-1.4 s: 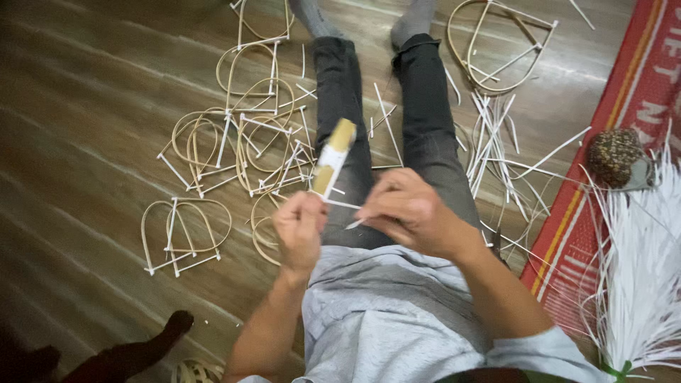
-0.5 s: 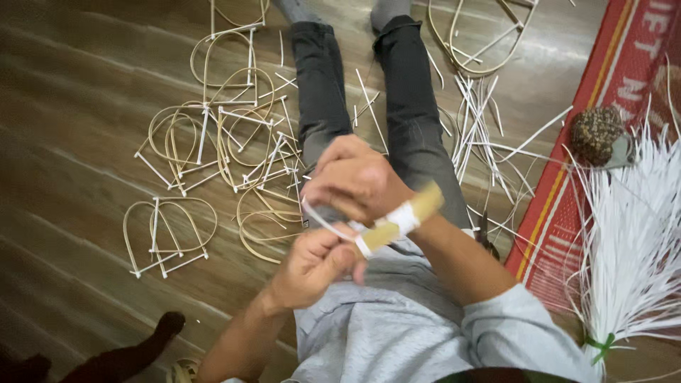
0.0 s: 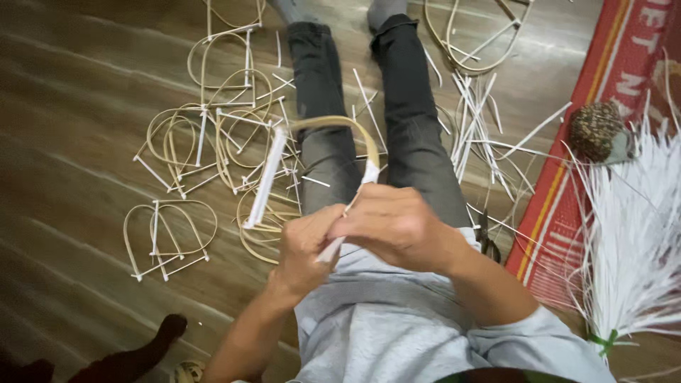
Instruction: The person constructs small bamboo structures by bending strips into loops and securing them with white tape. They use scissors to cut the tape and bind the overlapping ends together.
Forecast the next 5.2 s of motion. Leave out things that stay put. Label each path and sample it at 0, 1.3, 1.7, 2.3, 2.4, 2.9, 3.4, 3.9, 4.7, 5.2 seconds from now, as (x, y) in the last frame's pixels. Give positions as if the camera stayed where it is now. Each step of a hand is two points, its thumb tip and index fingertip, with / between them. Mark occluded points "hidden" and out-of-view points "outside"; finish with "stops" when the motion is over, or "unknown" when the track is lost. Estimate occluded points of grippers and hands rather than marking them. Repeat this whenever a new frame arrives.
bent bamboo loop frame with white crossbars: (346, 160) (409, 228) (364, 185) (265, 150) (252, 166) (318, 170) (328, 175) (318, 156) (343, 188) (330, 201)
white binding strip: (332, 248) (339, 235) (301, 206) (208, 199) (215, 229) (309, 228) (322, 213) (323, 189) (333, 218) (317, 226)
left hand: (345, 224)/(345, 211) (355, 257)/(364, 264) (333, 225)/(342, 223) (253, 192)/(263, 194) (239, 210)/(254, 208) (311, 220)/(315, 209) (311, 215)/(320, 219) (321, 194)/(321, 197) (333, 230)/(326, 222) (313, 233)/(314, 232)
right hand: (345, 236)/(332, 226) (332, 215)/(335, 208) (356, 207)/(354, 193) (369, 235)/(370, 233) (380, 200)/(382, 196) (325, 238)/(322, 227) (350, 218)/(334, 214) (342, 198)/(339, 196) (340, 216)/(344, 217) (326, 223)/(322, 220)

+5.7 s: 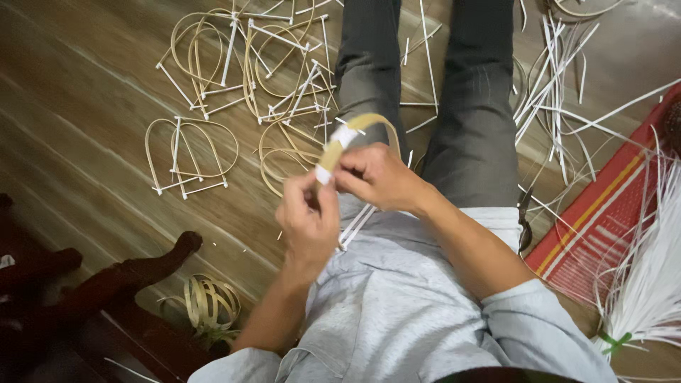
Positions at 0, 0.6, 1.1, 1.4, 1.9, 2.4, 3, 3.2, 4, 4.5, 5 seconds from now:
bent bamboo loop frame with white crossbars: (346, 149) (309, 200) (325, 219) (318, 216) (314, 212) (311, 211) (304, 209) (302, 209) (302, 210) (306, 202) (307, 207)
white binding strip: (323, 176) (372, 191) (381, 209) (381, 205) (383, 203) (384, 204) (384, 206) (383, 208) (382, 200) (369, 200) (370, 198)
left hand: (327, 183)/(317, 178) (357, 184)/(355, 161) (376, 203)/(381, 202) (373, 224)/(377, 211) (376, 212)/(377, 209) (384, 211)/(382, 214) (382, 218)/(383, 208) (380, 220)/(382, 210) (393, 206)/(383, 199) (349, 193)/(349, 190) (372, 194)/(362, 184)
right hand: (332, 183)/(334, 185) (387, 178)/(377, 153) (385, 209)/(373, 191) (387, 207)/(374, 193) (389, 210)/(375, 195) (390, 209)/(378, 198) (390, 212)/(378, 201) (391, 214)/(378, 202) (389, 215)/(375, 205) (378, 210)/(364, 198) (378, 213)/(365, 200)

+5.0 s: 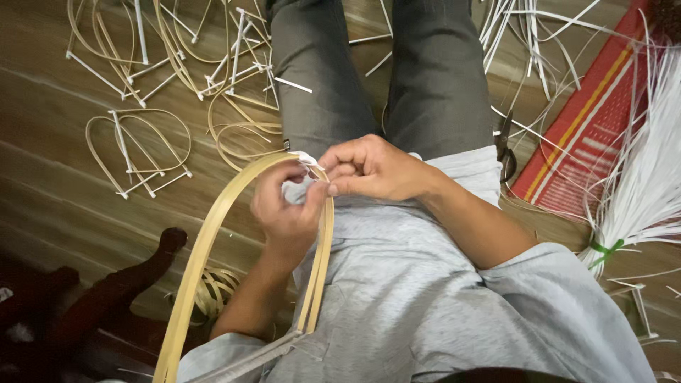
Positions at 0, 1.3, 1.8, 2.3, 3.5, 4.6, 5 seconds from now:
bent bamboo loop frame with white crossbars: (245, 207) (260, 213) (247, 201) (259, 201) (291, 186) (390, 200) (389, 199)
black scissors: (505, 149) (505, 149) hidden hidden (516, 140) (425, 198) (431, 200)
white binding strip: (317, 179) (317, 172) (309, 163) (319, 170) (345, 155) (353, 166) (354, 165)
left hand: (318, 174)/(302, 167) (308, 173)/(307, 166) (291, 154)/(287, 149) (299, 161)/(302, 154) (348, 167)/(357, 157) (351, 176)/(365, 159) (351, 177)/(366, 160)
right hand: (329, 194)/(315, 181) (311, 186)/(311, 155) (312, 177)/(308, 158) (318, 181)/(322, 164) (514, 152)/(523, 153) (415, 218)/(415, 236) (429, 220)/(425, 236)

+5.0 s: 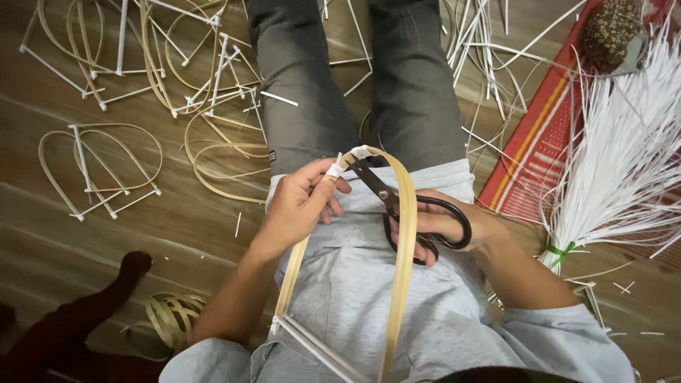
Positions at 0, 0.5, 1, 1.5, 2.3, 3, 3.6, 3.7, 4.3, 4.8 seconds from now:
bent bamboo loop frame with white crossbars: (367, 202) (372, 209) (379, 210) (378, 213) (371, 224) (362, 236) (356, 222) (357, 220) (297, 216) (340, 229)
black scissors: (402, 206) (396, 205) (394, 209) (384, 207) (368, 190) (367, 181) (502, 169) (488, 180) (478, 175) (478, 175)
white binding strip: (335, 170) (341, 175) (341, 181) hidden hidden (344, 194) (334, 179) (337, 180) hidden hidden
left hand: (332, 180)/(345, 166) (338, 184)/(351, 167) (338, 188)/(351, 185) (350, 184)/(355, 185) (350, 181)/(355, 196) (343, 202)/(345, 217) (337, 193)/(341, 178) (340, 189)/(344, 178) (356, 171)/(356, 164) (339, 161)/(343, 166)
right hand: (406, 218)/(401, 235) (395, 213)/(396, 230) (387, 211)/(390, 232) (388, 224)/(402, 216) (375, 215)/(380, 202) (368, 197)/(375, 192) (499, 163)/(501, 171) (486, 165)/(491, 168) (405, 191)/(425, 134) (380, 179)/(377, 158)

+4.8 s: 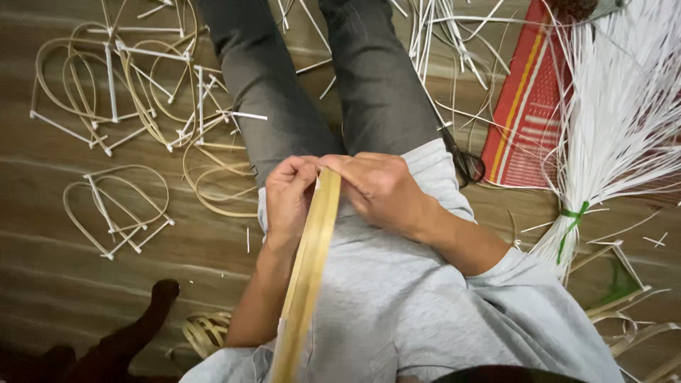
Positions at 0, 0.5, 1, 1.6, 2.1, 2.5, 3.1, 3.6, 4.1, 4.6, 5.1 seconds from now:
bent bamboo loop frame with white crossbars: (316, 234) (239, 209) (252, 135) (247, 163) (252, 155) (255, 150) (259, 145) (262, 148) (265, 155) (279, 161) (257, 167)
white binding strip: hidden hidden hidden hidden hidden hidden hidden hidden (394, 9) outside (288, 220)
thin curved bamboo sliver: hidden hidden (485, 62) (485, 62) (485, 62) (467, 45) (464, 39) (490, 1) stops
left hand: (311, 169)/(316, 174) (194, 211)/(228, 209) (199, 230)/(222, 223) (200, 223)/(217, 226) (204, 219)/(229, 229) (211, 217)/(235, 223) (221, 208)/(239, 214) (223, 211)/(242, 219) (232, 220)/(253, 227) (251, 210)/(269, 222) (248, 220)/(262, 220)
right hand: (336, 180)/(324, 161) (286, 126)/(269, 93) (280, 267)/(273, 242) (298, 252)/(284, 249) (414, 103)/(406, 105) (476, 33)/(475, 29) (464, 37)/(468, 34) (424, 15)/(424, 1) (399, 7)/(401, 3) outside (318, 223)/(316, 222)

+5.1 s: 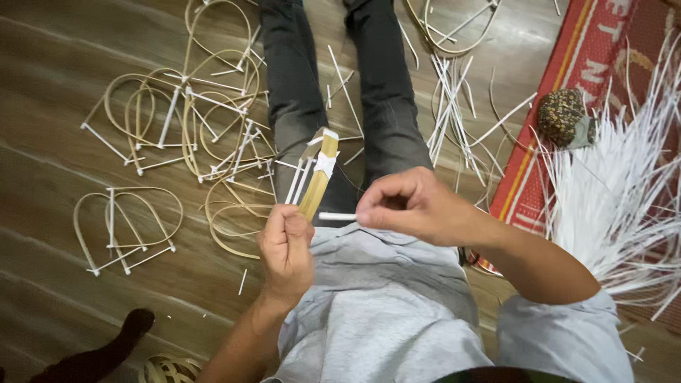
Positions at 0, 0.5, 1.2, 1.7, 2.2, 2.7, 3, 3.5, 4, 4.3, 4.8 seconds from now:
bent bamboo loop frame with white crossbars: (317, 176) (331, 185) (383, 221) (347, 175) (337, 155) (339, 172) (299, 157) (357, 194) (377, 199) (324, 149) (298, 136)
white binding strip: (338, 216) (333, 220) (312, 221) (271, 180) (333, 250) (314, 277) (329, 195) (335, 227) (318, 214) (250, 205) (346, 252)
left hand: (298, 214)/(305, 221) (312, 219)/(313, 229) (326, 240)/(333, 253) (325, 212)/(327, 217) (301, 185)/(308, 197) (315, 205)/(315, 215) (281, 192)/(283, 201) (313, 226)/(321, 234) (336, 240)/(349, 247) (328, 216)/(336, 208) (320, 194)/(314, 196)
right hand: (363, 223)/(359, 224) (355, 222)/(357, 226) (305, 203)/(303, 202) (362, 234)/(360, 202) (354, 228)/(343, 220) (350, 226)/(345, 217) (396, 250)/(386, 231) (340, 207)/(336, 202) (300, 205)/(296, 196) (364, 239)/(356, 208) (349, 262)/(335, 250)

